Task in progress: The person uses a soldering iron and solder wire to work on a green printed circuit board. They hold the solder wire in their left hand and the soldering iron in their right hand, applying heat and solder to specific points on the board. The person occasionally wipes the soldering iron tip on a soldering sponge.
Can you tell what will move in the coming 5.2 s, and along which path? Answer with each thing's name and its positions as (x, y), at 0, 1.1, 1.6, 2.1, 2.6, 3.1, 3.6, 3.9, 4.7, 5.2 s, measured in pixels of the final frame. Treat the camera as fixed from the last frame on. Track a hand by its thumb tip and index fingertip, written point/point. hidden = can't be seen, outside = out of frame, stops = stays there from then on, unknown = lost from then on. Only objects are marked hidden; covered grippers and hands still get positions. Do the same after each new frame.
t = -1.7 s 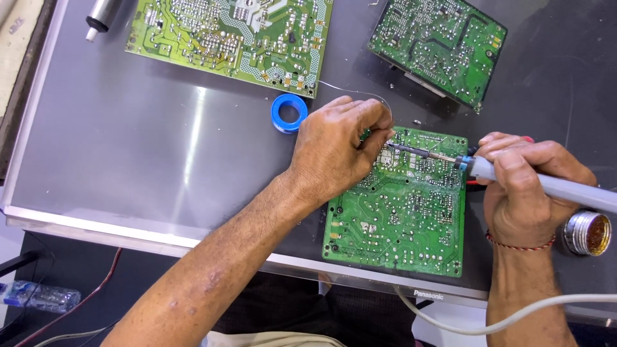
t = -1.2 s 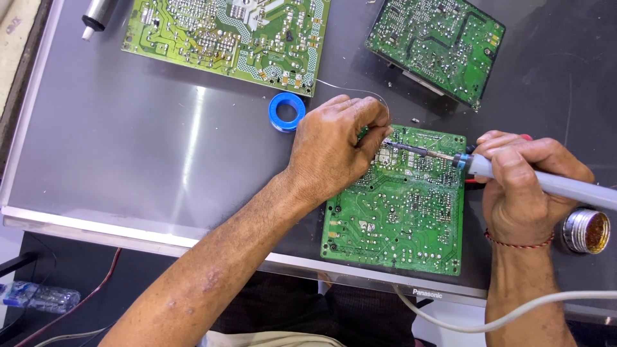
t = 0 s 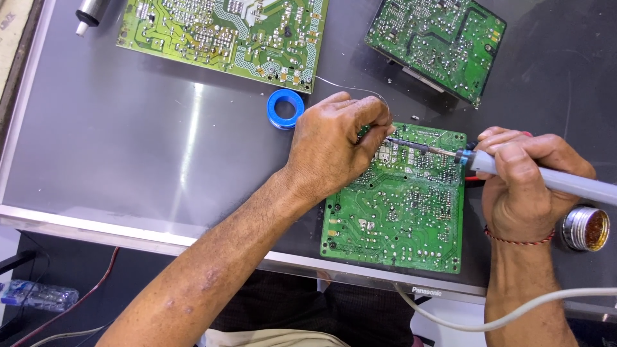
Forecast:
blue-grey soldering iron: (501, 167) (501, 164) (502, 163) (502, 163) (502, 167) (502, 166) (501, 170) (502, 170) outside outside
left hand: (385, 124)/(383, 127) (382, 123)/(381, 127) (385, 128)/(379, 124) (385, 125)/(379, 121) (385, 123)/(377, 121) (382, 124)/(376, 121) (383, 123)/(378, 121) (382, 123)/(378, 121) (379, 121)/(376, 121) (374, 123)/(366, 129)
right hand: (503, 150)/(505, 157) (500, 147)/(502, 155) (502, 147)/(501, 153) (500, 146)/(503, 156) (499, 150)/(503, 155) (503, 150)/(503, 157) (498, 152)/(499, 157) (498, 153)/(500, 158) outside/(600, 297) outside

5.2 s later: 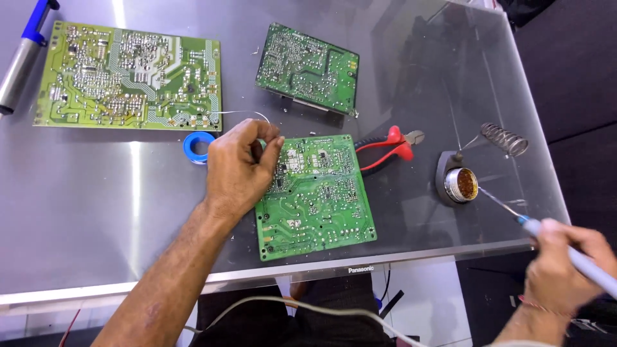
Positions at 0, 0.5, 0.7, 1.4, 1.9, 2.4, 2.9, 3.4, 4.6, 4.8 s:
blue-grey soldering iron: (550, 239) (538, 233) (542, 250) (387, 147) (382, 154) (381, 156) (377, 165) stops
left hand: (278, 139)/(272, 144) (280, 139)/(274, 142) (279, 138)/(273, 143) (274, 133)/(275, 131) stops
right hand: (551, 219)/(551, 226) (535, 214)/(536, 221) (548, 237)/(545, 243) (386, 140)/(385, 139) (379, 143)/(379, 143) (375, 145)/(379, 144) (369, 162)/(376, 155) (376, 151)/(378, 152) stops

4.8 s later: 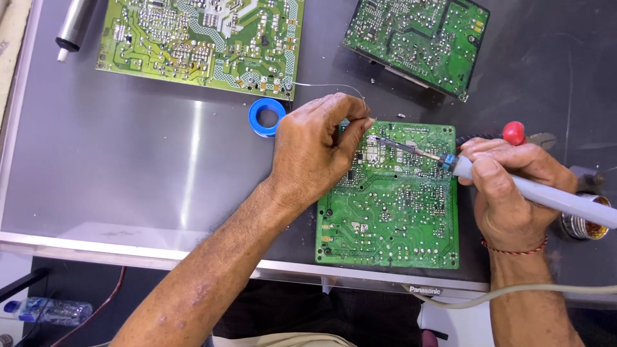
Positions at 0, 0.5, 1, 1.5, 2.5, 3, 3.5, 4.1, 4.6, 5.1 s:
right hand: (482, 161)/(484, 163) (483, 162)/(487, 163) (487, 162)/(489, 164) (482, 161)/(483, 166) (479, 162)/(482, 167) (478, 163)/(483, 168) (479, 164)/(484, 165) (481, 163)/(486, 164) (481, 162)/(482, 166) (466, 175)/(479, 162)

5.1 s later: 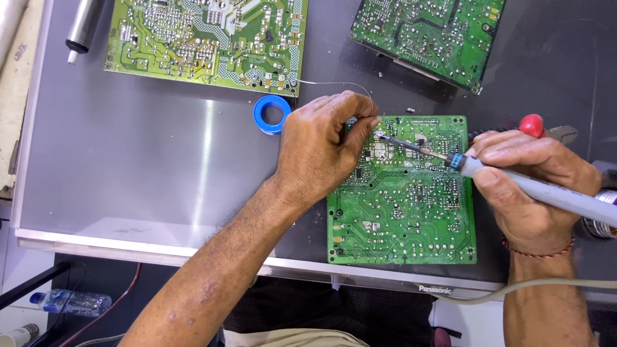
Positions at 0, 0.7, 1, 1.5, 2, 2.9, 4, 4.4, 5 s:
blue-grey soldering iron: (493, 174) (497, 175) (496, 175) (496, 175) (501, 177) (496, 174) (506, 174) (522, 170) (548, 164)
thin solder wire: (351, 83) (351, 84) (351, 80) (354, 79) (354, 78) (355, 78) (354, 75) (347, 77) (337, 62)
left hand: (374, 119)/(370, 118) (380, 119)/(372, 119) (384, 117)/(375, 114) (384, 116)/(375, 113) (383, 115)/(374, 113) (383, 116)/(373, 112) (380, 113)/(373, 108) (375, 112)/(375, 104) (373, 110)/(373, 98)
right hand: (479, 172)/(493, 158) (492, 163)/(500, 159) (492, 162)/(502, 159) (494, 161)/(502, 159) (502, 163)/(509, 163) (496, 158)/(504, 161) (510, 158)/(517, 158) (530, 160)/(525, 148) (544, 167)/(541, 142)

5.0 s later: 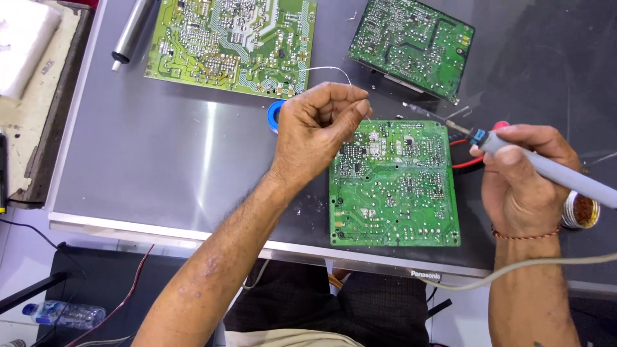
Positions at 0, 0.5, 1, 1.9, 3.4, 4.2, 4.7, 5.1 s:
blue-grey soldering iron: (511, 153) (550, 142) (502, 196) (493, 217) (526, 151) (507, 168) (517, 174) (526, 174)
thin solder wire: (339, 69) (323, 72) (346, 84) (344, 80) (354, 96) stops
square green circuit board: (392, 182) (392, 182) (392, 182) (388, 183) (404, 200) stops
red-handled cutting pliers: (490, 143) (490, 143) (490, 143) (490, 143) (493, 151) (483, 161) (476, 170) (476, 170)
left hand: (368, 108)/(368, 98) (344, 95)/(356, 87) (366, 117)/(369, 122) (364, 110)/(367, 119) (378, 133)/(379, 134) stops
right hand: (507, 154)/(505, 137) (570, 145)/(550, 115) (461, 199)/(494, 161) (456, 222)/(491, 190) (488, 140)/(517, 112) (483, 150)/(496, 127) (494, 162)/(509, 132) (505, 154)/(528, 131)

